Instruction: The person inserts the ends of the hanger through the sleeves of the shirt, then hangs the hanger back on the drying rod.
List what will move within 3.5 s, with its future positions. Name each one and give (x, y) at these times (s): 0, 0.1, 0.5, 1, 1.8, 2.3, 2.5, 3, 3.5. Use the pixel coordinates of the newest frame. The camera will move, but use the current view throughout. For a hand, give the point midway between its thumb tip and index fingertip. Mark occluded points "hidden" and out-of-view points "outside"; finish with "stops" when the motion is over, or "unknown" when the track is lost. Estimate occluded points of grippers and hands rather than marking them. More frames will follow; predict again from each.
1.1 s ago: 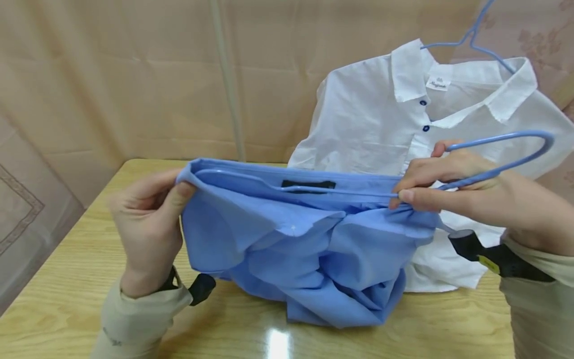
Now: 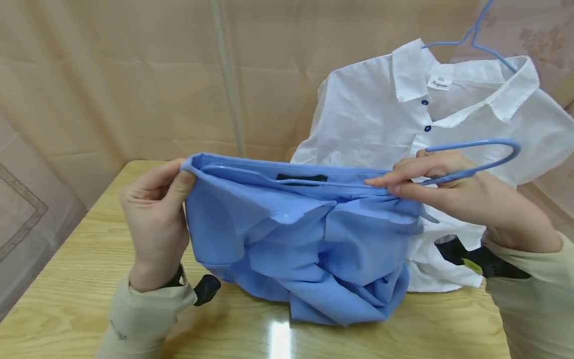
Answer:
blue button-up shirt: (309, 241) (310, 241) (311, 239) (308, 253) (306, 258) (303, 251) (304, 247) (304, 244) (316, 239)
blue wire hanger: (417, 184) (411, 186) (381, 184) (336, 179) (318, 194) (314, 181) (307, 167) (297, 153) (330, 147)
left hand: (197, 163) (200, 165) (204, 159) (243, 175) (260, 198) (249, 189) (245, 182) (237, 174) (234, 175)
right hand: (381, 188) (375, 189) (357, 189) (312, 183) (307, 190) (345, 180) (348, 184) (355, 179) (368, 173)

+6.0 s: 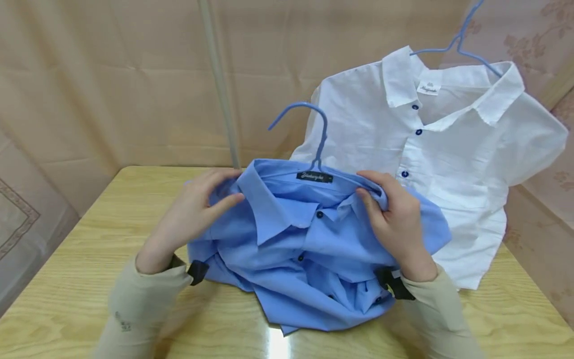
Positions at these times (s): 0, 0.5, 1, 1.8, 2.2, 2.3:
blue button-up shirt: hidden (302, 250) (302, 250) (299, 246) (288, 230) (279, 224)
blue wire hanger: hidden (298, 167) (302, 170) (288, 155) (212, 120) (188, 110)

